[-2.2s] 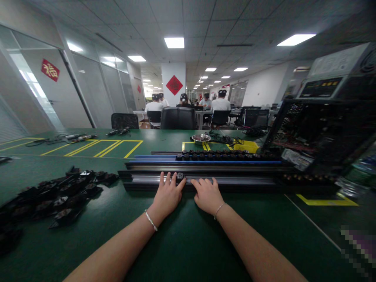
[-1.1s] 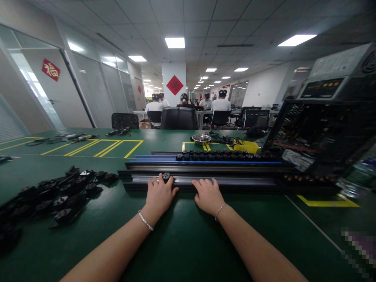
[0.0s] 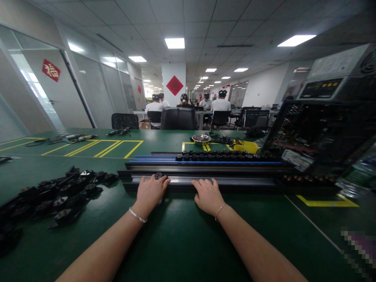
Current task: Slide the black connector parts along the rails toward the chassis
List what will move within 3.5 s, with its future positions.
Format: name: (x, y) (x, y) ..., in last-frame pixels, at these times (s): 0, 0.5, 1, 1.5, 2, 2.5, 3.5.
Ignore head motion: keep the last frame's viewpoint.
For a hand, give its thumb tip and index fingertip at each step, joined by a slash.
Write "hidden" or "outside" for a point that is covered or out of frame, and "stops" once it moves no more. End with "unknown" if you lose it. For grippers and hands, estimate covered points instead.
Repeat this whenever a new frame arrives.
black connector part: (158, 176) (155, 176) (152, 175) (153, 175) (152, 175) (147, 175) (139, 174)
left hand: (169, 181)/(167, 178) (165, 179)/(164, 179) (162, 179)/(161, 179) (161, 178)/(160, 178) (161, 178)/(160, 178) (156, 178)/(155, 178) (147, 177)/(146, 181)

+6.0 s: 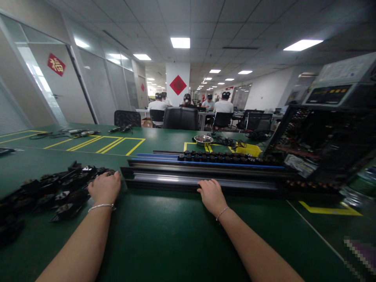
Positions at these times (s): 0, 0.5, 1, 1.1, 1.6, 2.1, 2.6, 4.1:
black connector part: hidden hidden hidden hidden (286, 183) (285, 184) (282, 185) (269, 183)
left hand: (118, 173)/(115, 178) (114, 172)/(108, 174) (168, 183)/(169, 172) (168, 185)/(169, 175) (167, 186)/(169, 178) unknown
right hand: (199, 189)/(198, 188) (200, 189)/(198, 188) (232, 175)/(231, 173) (252, 177)/(257, 171) (271, 184)/(285, 180) (274, 186)/(291, 181) (275, 185)/(281, 182) (262, 183)/(272, 181)

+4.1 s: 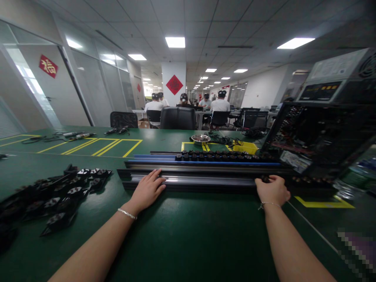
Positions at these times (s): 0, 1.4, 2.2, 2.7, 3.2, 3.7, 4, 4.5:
black connector part: (266, 179) (251, 178) (245, 178) (242, 178) (238, 177) (233, 177) (231, 177) (227, 178)
right hand: (258, 180)/(269, 177) (246, 179)/(254, 175) (241, 179)/(247, 174) (238, 179)/(244, 174) (234, 179)/(239, 174) (229, 179)/(234, 174) (228, 178)/(232, 174) (223, 179)/(227, 175)

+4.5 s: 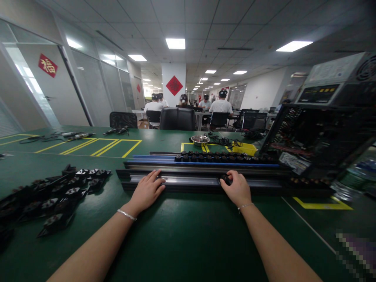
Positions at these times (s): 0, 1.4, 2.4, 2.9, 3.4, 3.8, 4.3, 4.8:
black connector part: (226, 179) (219, 178) (213, 178) (208, 178) (205, 179) (203, 179) (198, 179) (192, 178)
right hand: (223, 180)/(227, 176) (217, 181)/(222, 177) (214, 181)/(216, 180) (212, 183)/(211, 179) (211, 184)/(208, 178) (208, 185)/(207, 180) (205, 186)/(204, 182) (200, 192)/(197, 183)

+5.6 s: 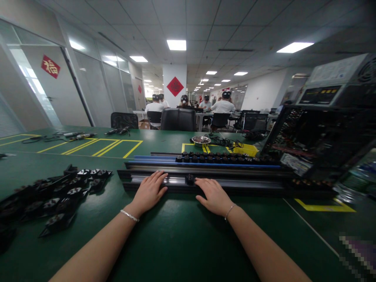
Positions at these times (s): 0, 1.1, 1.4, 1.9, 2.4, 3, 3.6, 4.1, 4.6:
black connector part: (190, 179) (181, 179) (179, 178) (176, 178) (171, 177) (171, 178) (168, 177) (165, 177) (161, 178)
left hand: (166, 188)/(168, 175) (175, 193)/(187, 182) (176, 193)/(186, 180) (177, 192)/(182, 180) (175, 191)/(176, 178) (175, 193)/(176, 178) (178, 191)/(172, 177) (174, 189)/(170, 178) (168, 185)/(167, 177)
right hand: (198, 197)/(194, 184) (194, 197)/(187, 183) (194, 196)/(186, 183) (194, 196)/(187, 184) (194, 196)/(187, 183) (197, 195)/(188, 184) (201, 195)/(196, 185) stops

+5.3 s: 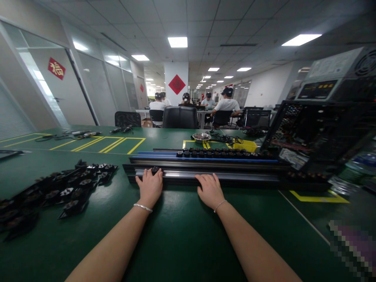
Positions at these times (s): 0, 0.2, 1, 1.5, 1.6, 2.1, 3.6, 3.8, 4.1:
black connector part: (156, 170) (153, 170) (147, 170) (143, 169) (142, 169) (137, 169) (113, 171) (111, 171) (106, 171)
left hand: (161, 174)/(160, 170) (159, 174)/(158, 169) (153, 172)/(152, 169) (148, 171)/(147, 170) (147, 171)/(146, 170) (142, 171)/(141, 170) (121, 171)/(120, 175) unknown

